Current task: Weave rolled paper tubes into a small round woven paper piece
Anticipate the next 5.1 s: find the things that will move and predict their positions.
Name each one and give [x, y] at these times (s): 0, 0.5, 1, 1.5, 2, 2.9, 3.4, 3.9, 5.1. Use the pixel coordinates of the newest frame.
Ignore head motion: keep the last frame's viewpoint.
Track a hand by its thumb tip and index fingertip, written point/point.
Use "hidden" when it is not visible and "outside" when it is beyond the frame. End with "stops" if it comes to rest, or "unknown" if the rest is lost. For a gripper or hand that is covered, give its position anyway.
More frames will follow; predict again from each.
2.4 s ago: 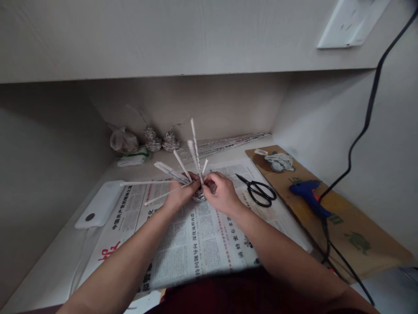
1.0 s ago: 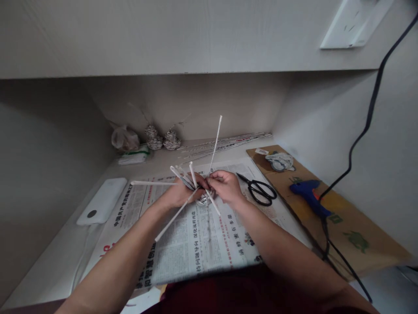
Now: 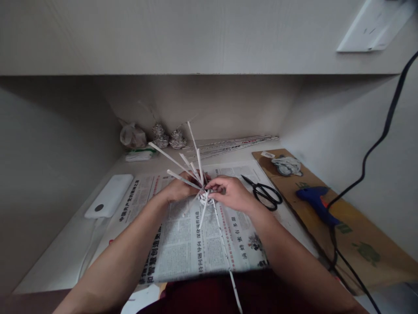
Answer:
small woven paper gourd with protruding tubes: [205, 194] [206, 196] [209, 196] [211, 193] [216, 194] [212, 191] [209, 186] [212, 187] [212, 189]
left hand: [207, 194]/[209, 183] [206, 193]/[207, 184] [211, 192]/[206, 187] [214, 187]/[204, 187] [215, 189]/[210, 191] [214, 183]/[204, 185] [208, 177]/[201, 181] [211, 182]/[204, 184] [213, 180]/[202, 183]
right hand: [209, 196]/[206, 190] [212, 193]/[208, 191] [215, 190]/[214, 192] [220, 184]/[221, 186] [220, 183]/[220, 184] [220, 182]/[221, 183] [217, 187]/[218, 184] [221, 178]/[222, 179] [219, 181]/[220, 182]

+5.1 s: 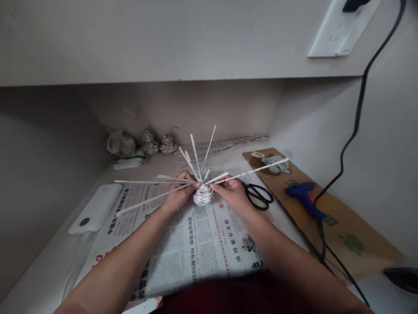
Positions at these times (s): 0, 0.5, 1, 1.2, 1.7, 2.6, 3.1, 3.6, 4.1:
small woven paper gourd with protruding tubes: [203, 193] [200, 195] [204, 197] [204, 197] [205, 199] [206, 203] [204, 202] [202, 197] [203, 196]
left hand: [203, 183]/[193, 187] [202, 184]/[193, 185] [206, 186]/[196, 188] [206, 186]/[196, 187] [207, 189]/[197, 189] [210, 197]/[203, 198] [208, 194]/[204, 187] [205, 190]/[203, 185] [205, 185]/[200, 183]
right hand: [210, 184]/[211, 185] [209, 190]/[203, 193] [212, 185]/[209, 186] [211, 185]/[209, 187] [215, 179]/[215, 185] stops

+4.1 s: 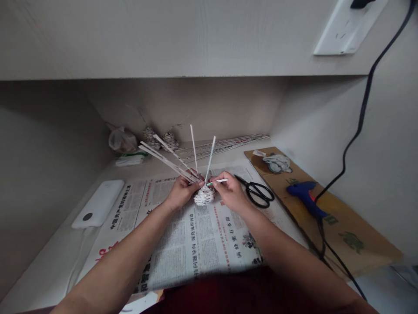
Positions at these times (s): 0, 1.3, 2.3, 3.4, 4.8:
small woven paper gourd with protruding tubes: [204, 194] [207, 202] [207, 195] [208, 183] [211, 192]
left hand: [207, 183]/[202, 181] [209, 202]/[207, 192] [206, 186]/[206, 185] [201, 186]/[206, 184] [206, 193]/[208, 191]
right hand: [212, 181]/[214, 183] [211, 189]/[214, 190] [209, 183]/[212, 185] [215, 181]/[214, 180] [215, 186]/[215, 189]

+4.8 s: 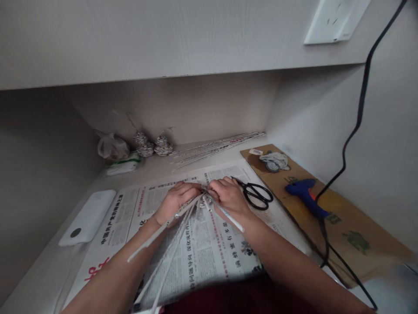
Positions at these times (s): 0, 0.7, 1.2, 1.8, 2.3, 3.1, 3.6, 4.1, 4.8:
small woven paper gourd with protruding tubes: [205, 198] [202, 201] [198, 206] [197, 204] [198, 206] [198, 206] [201, 204] stops
left hand: [200, 200]/[202, 197] [197, 199]/[200, 201] [195, 202]/[195, 205] [195, 196]/[195, 198] [195, 208]/[197, 202] [196, 198]/[198, 197] [199, 201]/[198, 193] [200, 199]/[198, 199] [200, 199]/[198, 199]
right hand: [209, 191]/[210, 194] [209, 198]/[203, 198] [206, 202]/[200, 202] [208, 202]/[199, 201] [210, 201]/[203, 198] [209, 199]/[202, 197] [208, 201]/[202, 200] [209, 202]/[202, 201] [206, 199]/[203, 197]

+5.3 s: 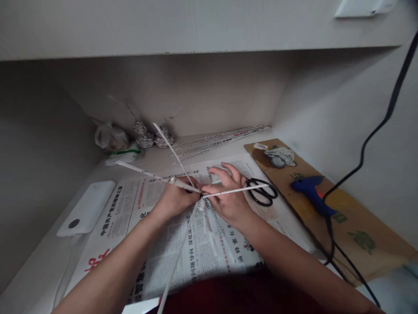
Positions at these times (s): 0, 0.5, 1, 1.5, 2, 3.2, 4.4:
left hand: [201, 193]/[200, 192] [200, 193]/[203, 190] [199, 190]/[198, 189] [200, 190]/[199, 189] [200, 191]/[205, 189] [200, 188]/[201, 188] [206, 193]/[211, 198]
right hand: [206, 192]/[202, 189] [211, 185]/[216, 167] [211, 182]/[217, 184] [209, 188]/[207, 191] [207, 187]/[211, 192] [206, 190]/[206, 188] [208, 184]/[210, 181]

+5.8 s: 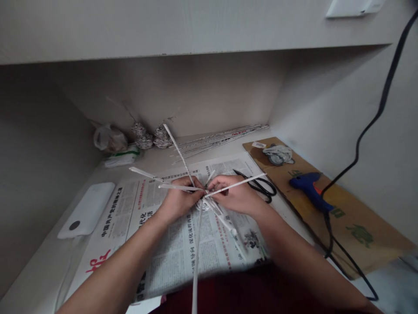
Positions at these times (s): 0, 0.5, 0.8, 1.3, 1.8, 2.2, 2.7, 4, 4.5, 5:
right hand: [209, 195]/[209, 193] [217, 190]/[215, 195] [213, 184]/[212, 188] [208, 194]/[207, 188] [207, 194]/[207, 189] [208, 195]/[207, 189] [209, 191]/[210, 190] [212, 192]/[208, 187] [210, 182]/[212, 183] [211, 177]/[214, 181]

